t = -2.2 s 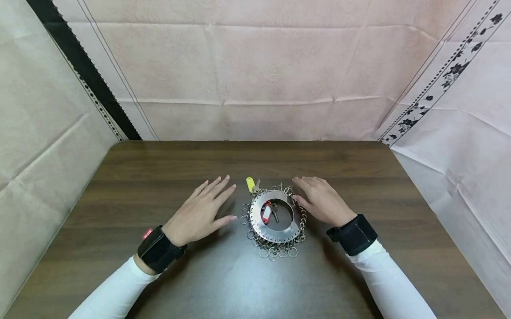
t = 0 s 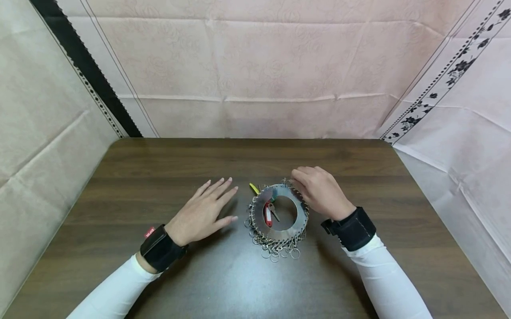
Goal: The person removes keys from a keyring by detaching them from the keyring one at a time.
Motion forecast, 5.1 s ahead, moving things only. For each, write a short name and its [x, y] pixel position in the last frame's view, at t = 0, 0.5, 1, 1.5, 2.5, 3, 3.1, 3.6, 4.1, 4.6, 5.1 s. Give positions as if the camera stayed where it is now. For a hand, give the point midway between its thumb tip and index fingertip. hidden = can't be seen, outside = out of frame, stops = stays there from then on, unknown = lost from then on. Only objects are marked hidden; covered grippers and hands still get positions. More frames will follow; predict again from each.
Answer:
metal key ring disc with tagged keys: [279, 213] [276, 210] [274, 197] [270, 191] [266, 192] [263, 192] [262, 191] [258, 186] [254, 178] [252, 170] [255, 169]
right hand: [292, 183] [284, 179] [276, 171] [269, 162] [265, 166] [270, 166] [275, 165] [284, 166] [289, 168] [285, 179] [276, 176]

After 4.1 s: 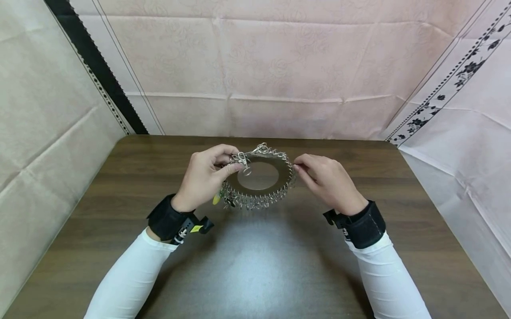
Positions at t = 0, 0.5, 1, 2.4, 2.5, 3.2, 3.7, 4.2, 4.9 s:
metal key ring disc with tagged keys: [258, 176] [255, 169] [258, 168] [286, 166] [288, 164] [295, 161] stops
left hand: [241, 162] [234, 155] [234, 153] [249, 169] [249, 169] [253, 183] [260, 194] [254, 186] [239, 165]
right hand: [293, 167] [288, 178] [279, 175] [308, 151] [311, 149] [320, 144] stops

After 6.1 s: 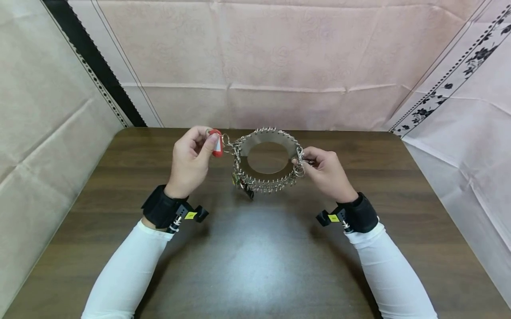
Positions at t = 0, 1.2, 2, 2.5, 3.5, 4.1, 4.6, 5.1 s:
metal key ring disc with tagged keys: [267, 159] [231, 174] [252, 174] [259, 180] [269, 183] [275, 186] [270, 190] [270, 195]
left hand: [215, 138] [219, 126] [243, 127] [252, 135] [255, 143] [261, 161] stops
right hand: [294, 162] [277, 176] [268, 152] [261, 153] [273, 150] [277, 150] [271, 154] [269, 155]

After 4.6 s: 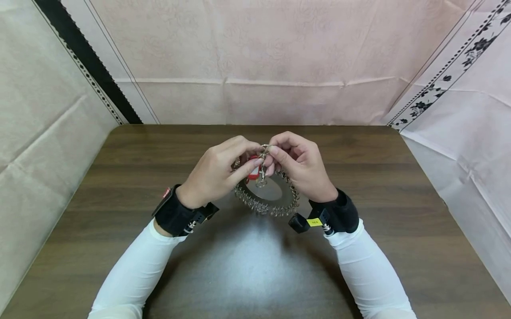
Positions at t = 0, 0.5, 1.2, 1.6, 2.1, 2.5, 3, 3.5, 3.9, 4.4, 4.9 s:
metal key ring disc with tagged keys: [267, 188] [267, 193] [265, 196] [262, 197] [268, 195] [265, 196] [262, 194] [267, 200] [264, 193] [268, 198] [266, 199]

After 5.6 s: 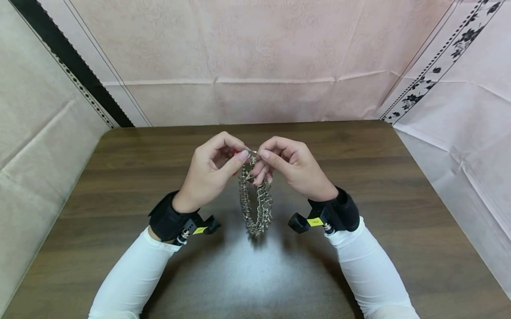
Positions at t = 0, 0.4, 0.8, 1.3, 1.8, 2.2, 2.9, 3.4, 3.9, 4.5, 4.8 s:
metal key ring disc with tagged keys: [255, 201] [258, 203] [252, 203] [254, 204] [254, 204] [251, 202] [250, 196] [237, 196] [247, 202] stops
right hand: [257, 157] [257, 157] [254, 158] [253, 159] [252, 158] [252, 157] [255, 156] [248, 152] [251, 156] stops

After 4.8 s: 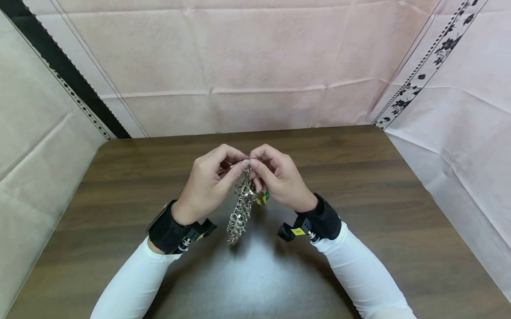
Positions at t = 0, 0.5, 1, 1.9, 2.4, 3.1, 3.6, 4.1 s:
metal key ring disc with tagged keys: [244, 206] [243, 205] [243, 201] [246, 195] [251, 194] stops

